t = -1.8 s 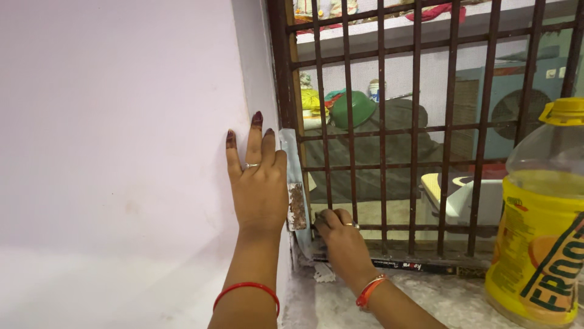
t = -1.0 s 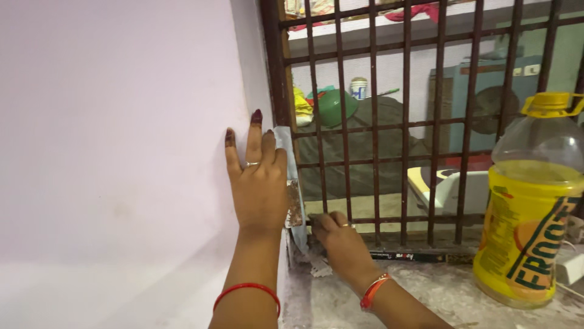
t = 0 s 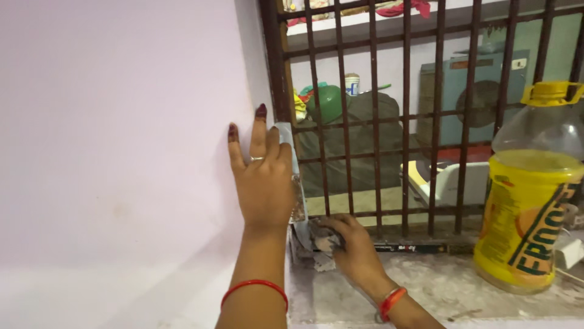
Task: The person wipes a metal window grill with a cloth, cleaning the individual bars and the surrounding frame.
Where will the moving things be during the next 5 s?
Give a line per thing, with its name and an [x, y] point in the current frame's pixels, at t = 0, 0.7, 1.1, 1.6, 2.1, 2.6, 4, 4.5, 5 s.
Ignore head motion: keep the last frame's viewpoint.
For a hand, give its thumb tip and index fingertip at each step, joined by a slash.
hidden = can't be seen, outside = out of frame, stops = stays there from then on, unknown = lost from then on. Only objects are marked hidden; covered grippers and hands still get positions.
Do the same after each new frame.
grey-blue patterned cloth: [325, 239] [375, 256] [325, 237] [332, 245] [345, 222] [350, 213] [347, 179] [349, 203] [355, 184]
right hand: [337, 249]/[324, 222] [383, 271]/[372, 238] [340, 243]/[323, 223] [342, 250]/[331, 226] [356, 232]/[339, 211] [358, 225]/[346, 201] [358, 192]/[345, 167] [359, 212]/[345, 194] [362, 196]/[349, 173]

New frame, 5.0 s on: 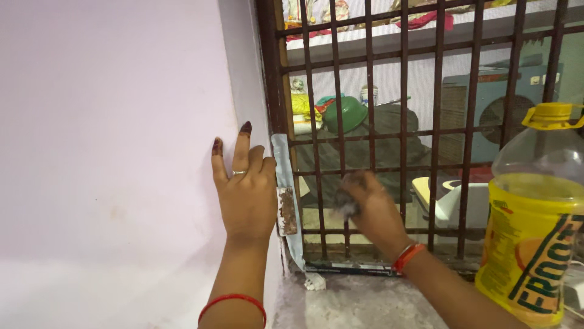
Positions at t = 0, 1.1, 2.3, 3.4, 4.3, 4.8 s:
grey-blue patterned cloth: [346, 199] [336, 185] [327, 134] [353, 121] [344, 116] [353, 148]
left hand: [263, 168]/[267, 170] [266, 172]/[269, 172] [269, 178]/[271, 176] [267, 178]/[269, 179] [266, 187]/[269, 179] [315, 234]/[318, 199]
right hand: [352, 212]/[340, 188] [348, 197]/[333, 173] [326, 145]/[326, 119] [362, 131]/[362, 103] [347, 106]/[357, 94] [357, 143]/[369, 118]

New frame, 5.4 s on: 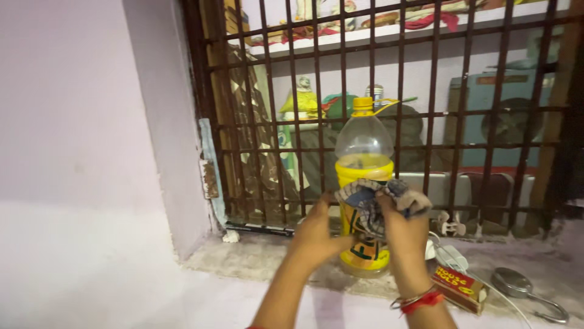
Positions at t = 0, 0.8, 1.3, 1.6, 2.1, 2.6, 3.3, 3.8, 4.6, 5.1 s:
grey-blue patterned cloth: [379, 203] [181, 287] outside outside outside [269, 171] [278, 161] [289, 160] [285, 164] [270, 143]
large yellow Frooti bottle: [364, 183] [114, 269] outside outside outside outside hidden hidden hidden hidden
left hand: [355, 240]/[324, 192] [152, 312]/[82, 282] outside outside outside [176, 256]/[149, 230] [260, 151]/[241, 145] [253, 147]/[236, 136] [258, 150]/[243, 142] [250, 165]/[244, 154]
right hand: [379, 195]/[393, 187] [165, 281]/[166, 272] outside outside outside/[156, 313] [269, 165]/[286, 149] [273, 158]/[285, 143] [289, 155]/[300, 139] [292, 166]/[295, 142] [279, 153]/[265, 127]

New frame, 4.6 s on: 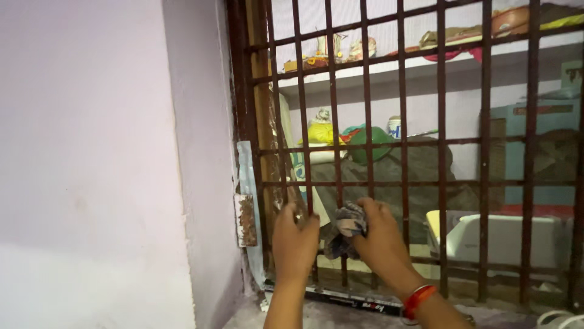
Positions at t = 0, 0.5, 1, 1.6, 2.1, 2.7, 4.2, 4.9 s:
grey-blue patterned cloth: [346, 229] [332, 205] [330, 203] [337, 226] [331, 256] [313, 263] [330, 256] [328, 267]
left hand: [315, 213]/[293, 201] [301, 229]/[293, 214] [303, 230]/[293, 214] [309, 240]/[304, 229] [304, 243]/[301, 226] [297, 246]/[304, 227] stops
right hand: [356, 233]/[359, 202] [342, 217]/[328, 186] [348, 205]/[328, 185] [353, 230]/[331, 209] [347, 251]/[326, 233] [323, 251]/[314, 242] [340, 252]/[325, 235] [340, 262]/[325, 246]

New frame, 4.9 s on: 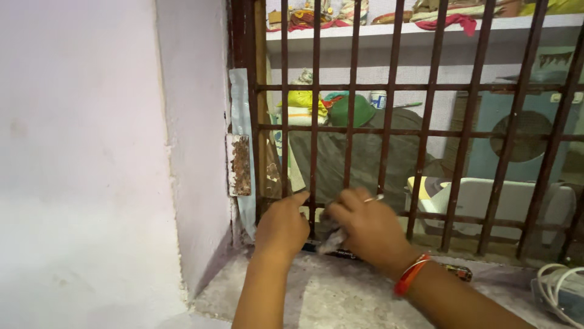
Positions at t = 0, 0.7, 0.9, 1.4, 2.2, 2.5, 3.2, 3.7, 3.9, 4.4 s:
grey-blue patterned cloth: [331, 233] [320, 242] [327, 202] [324, 214] [363, 185] [349, 198] [357, 205] [357, 183] [362, 220] [365, 210]
left hand: [298, 216]/[305, 191] [312, 206]/[304, 187] [310, 210]/[306, 189] [307, 211]/[306, 189] [308, 211]/[308, 190] [307, 212]/[307, 190] [311, 213]/[307, 189] [311, 214]/[305, 190] stops
right hand: [344, 229]/[330, 211] [334, 238]/[321, 213] [342, 206]/[327, 180] [335, 217]/[326, 196] [377, 190]/[365, 160] [366, 201]/[351, 177] [379, 209]/[356, 182] [379, 184]/[361, 159] [384, 224]/[363, 196] [384, 216]/[365, 185]

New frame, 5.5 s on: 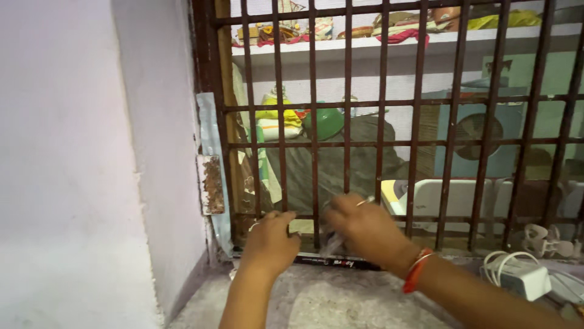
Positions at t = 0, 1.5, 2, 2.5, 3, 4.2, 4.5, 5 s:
grey-blue patterned cloth: [331, 235] [348, 261] [355, 227] [369, 190] [370, 231] [345, 233] [345, 249] [351, 239]
left hand: [296, 236]/[291, 214] [295, 235]/[289, 212] [302, 232]/[298, 208] [304, 231]/[300, 205] [309, 223]/[303, 197] [318, 227]/[312, 197] [318, 223]/[311, 193] [315, 226]/[309, 192]
right hand: [339, 229]/[326, 216] [351, 262]/[340, 241] [355, 232]/[346, 210] [384, 198]/[370, 176] [378, 239]/[366, 212] [359, 228]/[346, 210] [361, 243]/[344, 225] [363, 243]/[350, 214]

